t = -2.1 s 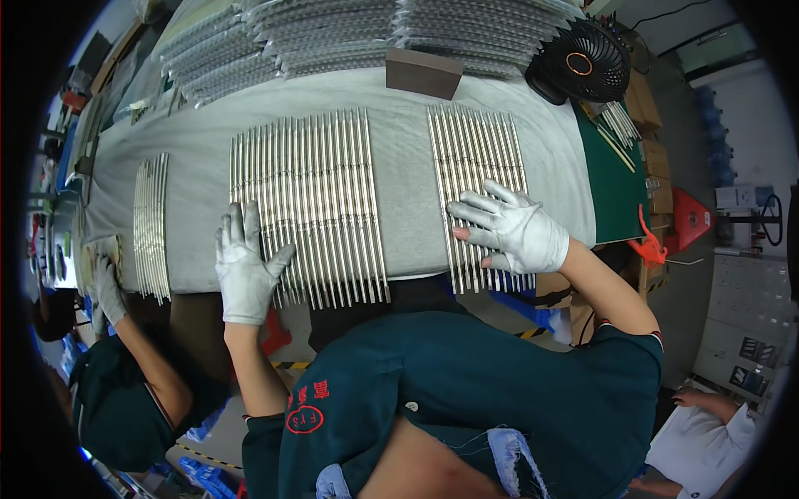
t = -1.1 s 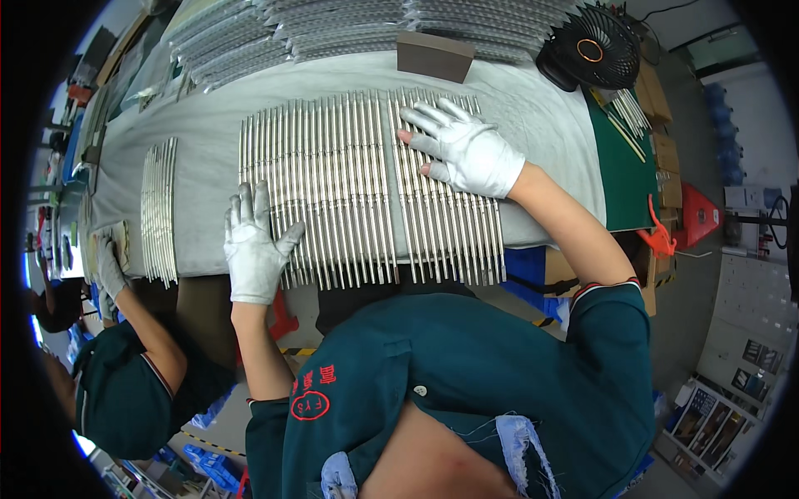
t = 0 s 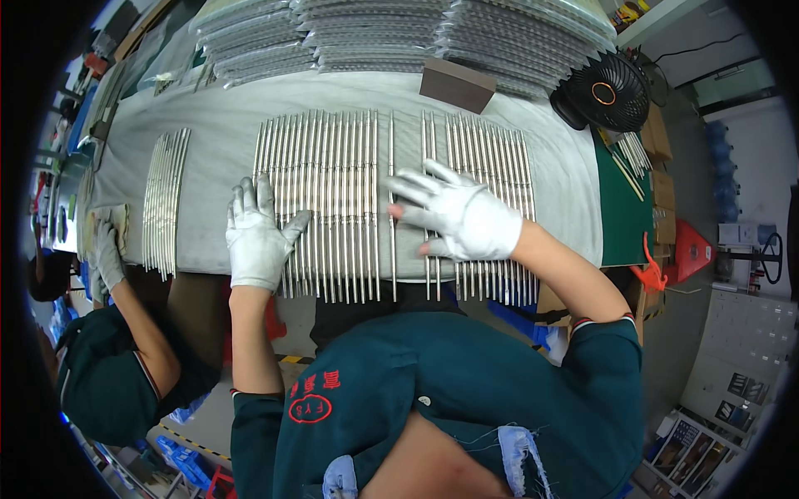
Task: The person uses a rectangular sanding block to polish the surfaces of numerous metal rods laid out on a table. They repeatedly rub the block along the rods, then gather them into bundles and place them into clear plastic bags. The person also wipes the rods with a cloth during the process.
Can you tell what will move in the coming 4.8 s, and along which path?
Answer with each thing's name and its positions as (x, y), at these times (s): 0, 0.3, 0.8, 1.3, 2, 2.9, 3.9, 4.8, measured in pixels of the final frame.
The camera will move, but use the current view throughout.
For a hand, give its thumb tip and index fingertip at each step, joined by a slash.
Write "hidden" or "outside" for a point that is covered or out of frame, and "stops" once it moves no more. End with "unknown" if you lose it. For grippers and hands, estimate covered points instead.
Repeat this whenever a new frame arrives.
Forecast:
bunch of shiny metal rods: (318, 203) (324, 205) (346, 204) (368, 201) (389, 200) (406, 195) stops
bunch of shiny metal rods: (487, 200) (487, 202) (473, 205) (487, 206) (531, 213) stops
left hand: (304, 215)/(257, 176) (314, 216)/(279, 171) (398, 235)/(379, 172) (324, 175)/(296, 153) (350, 175)/(324, 153) (324, 167)/(319, 149) (331, 171)/(324, 154) (336, 172)/(328, 154)
right hand: (419, 251)/(390, 205) (364, 244)/(334, 207) (464, 225)/(452, 176) (461, 225)/(453, 180) (537, 210)/(540, 168) (614, 343)/(614, 346) (596, 361)/(589, 359) (609, 356)/(600, 355)

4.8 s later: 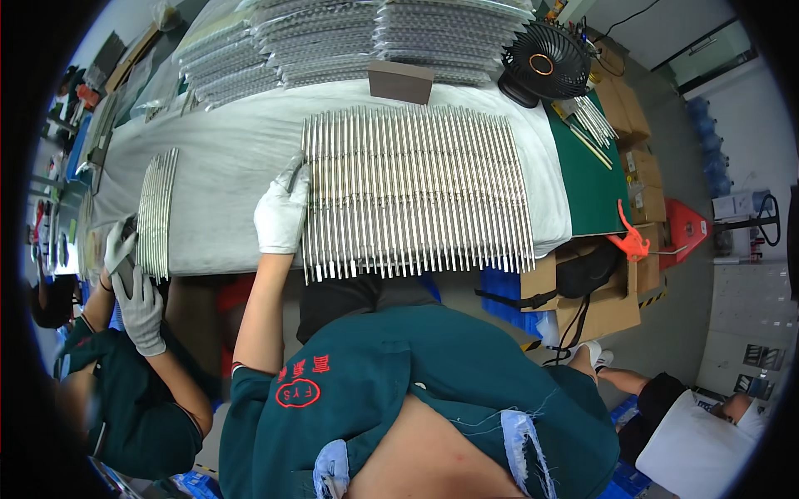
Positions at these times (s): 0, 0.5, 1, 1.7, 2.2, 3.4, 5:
clear plastic bag: hidden hidden hidden (375, 192) (281, 198) (326, 183) (199, 183)
left hand: (304, 174)/(297, 160) (307, 174)/(300, 157) (315, 170)/(307, 157) (300, 296)/(229, 239) (258, 261)/(243, 235) (316, 246)/(321, 223) (352, 129)/(347, 106)
right hand: (610, 339)/(601, 340) (617, 341)/(607, 342) (648, 350)/(637, 354) (381, 273)/(387, 241) (279, 251)/(288, 235) (331, 270)/(329, 254) (362, 127)/(368, 107)

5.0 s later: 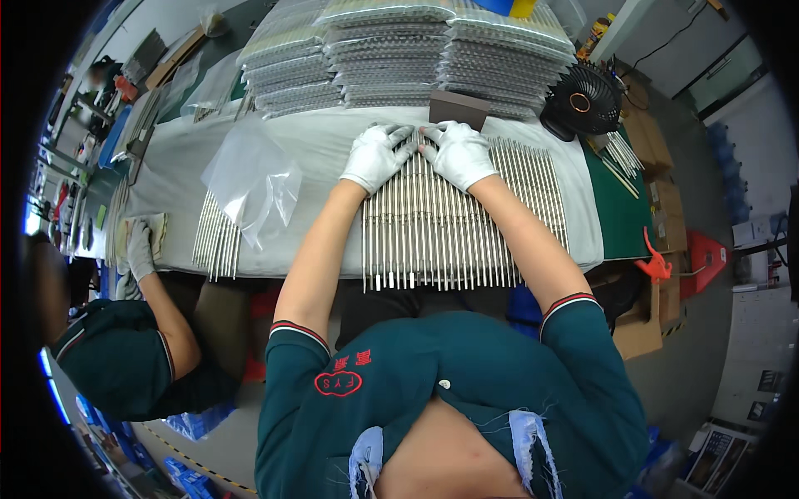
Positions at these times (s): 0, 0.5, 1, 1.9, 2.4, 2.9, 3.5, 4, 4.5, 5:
bunch of shiny metal rods: (427, 212) (425, 229) (424, 232) (449, 123) (386, 102) (376, 128) (399, 176) (403, 210) (412, 208) (419, 226)
left hand: (411, 147)/(406, 127) (419, 157)/(412, 142) (352, 269)/(369, 216) (458, 141)/(455, 112) (408, 85)/(391, 64) (395, 122)/(373, 82) (421, 197)/(409, 162) (419, 236)/(408, 198) (426, 228)/(415, 203) (428, 240)/(415, 214)
right hand: (419, 147)/(424, 131) (421, 158)/(427, 143) (502, 294)/(480, 236) (444, 155)/(438, 127) (378, 143)/(378, 119) (359, 188)/(352, 150) (369, 211)/(351, 182) (380, 219)/(363, 195) (386, 213)/(367, 197) (386, 212)/(369, 197)

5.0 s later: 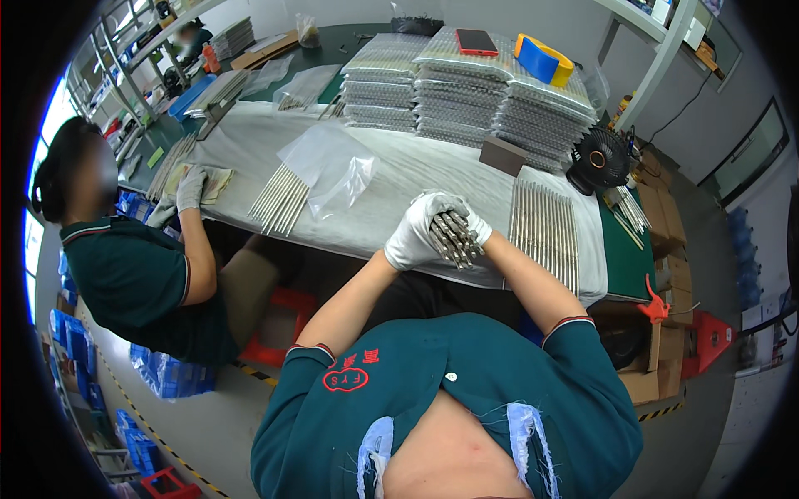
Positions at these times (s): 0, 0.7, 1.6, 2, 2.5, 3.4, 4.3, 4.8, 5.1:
bunch of shiny metal rods: (454, 237) (446, 172) (435, 140) (485, 228) (451, 152) (444, 157) (449, 266) (448, 196) (434, 153)
left hand: (463, 240)/(459, 214) (468, 185)/(463, 161) (462, 128)/(445, 114) (465, 238)/(493, 196) (459, 183)/(455, 159) (465, 175)/(460, 149) (466, 272)/(464, 246) (467, 219)/(464, 193) (459, 150)/(454, 140)
right hand: (430, 220)/(419, 205) (423, 208)/(416, 183) (418, 187)/(420, 169) (487, 243)/(476, 250) (473, 170)/(465, 184) (422, 208)/(410, 168) (430, 244)/(417, 214) (428, 226)/(417, 193) (418, 195)/(413, 176)

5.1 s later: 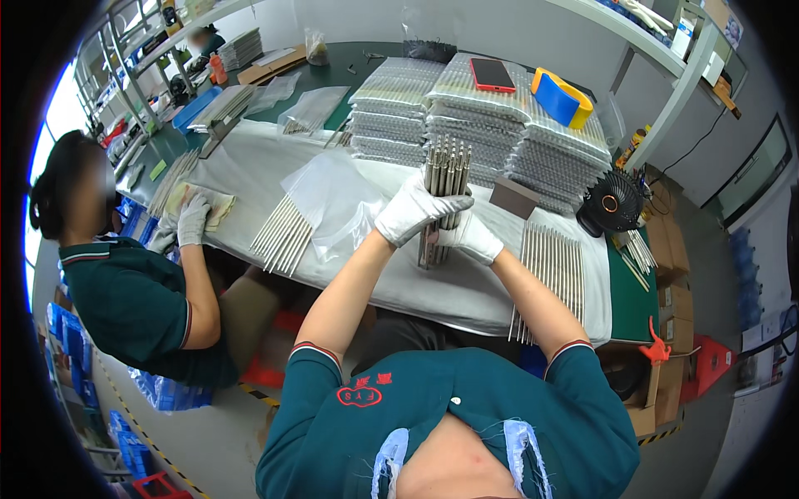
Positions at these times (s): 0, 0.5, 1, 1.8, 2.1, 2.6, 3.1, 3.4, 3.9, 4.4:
bunch of shiny metal rods: (443, 200) (447, 194) (456, 234) (444, 306) (448, 309) (451, 305) (444, 281) (451, 259) (412, 246) (422, 244)
clear plastic bag: (335, 202) (335, 202) (335, 202) (340, 193) (338, 194) (382, 219) (433, 254) (449, 260) (416, 255) (428, 255)
left hand: (470, 203)/(465, 189) (470, 201)/(463, 188) (458, 196)/(451, 193) (370, 202)/(366, 178) (355, 196)/(354, 178) (403, 240)/(408, 223) (473, 328)/(485, 293) (478, 328)/(504, 301) (457, 305)/(476, 274) (441, 305)/(445, 267)
right hand: (424, 241)/(420, 219) (425, 248)/(418, 213) (451, 260)/(439, 253) (475, 351)/(444, 341) (480, 352)/(448, 344) (486, 346)/(449, 340) (480, 325)/(457, 325) (458, 275)/(447, 277) (427, 254)/(446, 247) (444, 266)/(452, 238)

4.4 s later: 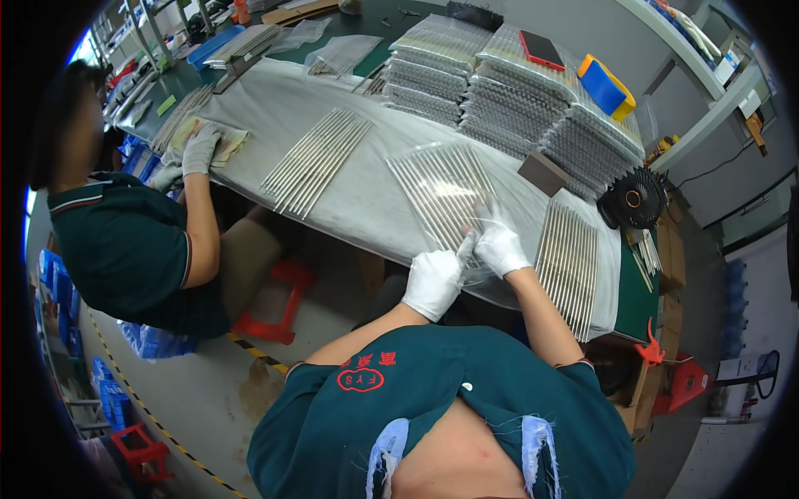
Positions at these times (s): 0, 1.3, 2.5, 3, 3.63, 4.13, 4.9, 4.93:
bunch of shiny metal rods: (447, 202) (426, 188) stops
bunch of shiny metal rods: (566, 268) (561, 265) (512, 256) (512, 271) (519, 269) (557, 256) (550, 159) (550, 159)
clear plastic bag: (452, 215) (424, 197) stops
left hand: (457, 268)/(468, 229) (483, 228)/(500, 210) (525, 194)/(523, 186) (525, 207)/(527, 196) (501, 288)/(534, 283) (570, 280)/(591, 262) (569, 174)/(567, 153) (570, 175)/(567, 153)
right hand: (464, 229)/(476, 201) (541, 283)/(546, 250) (526, 202)/(528, 188) (531, 219)/(535, 202) (547, 302)/(538, 269) (567, 277)/(557, 250) (499, 205)/(508, 177) (498, 204)/(508, 176)

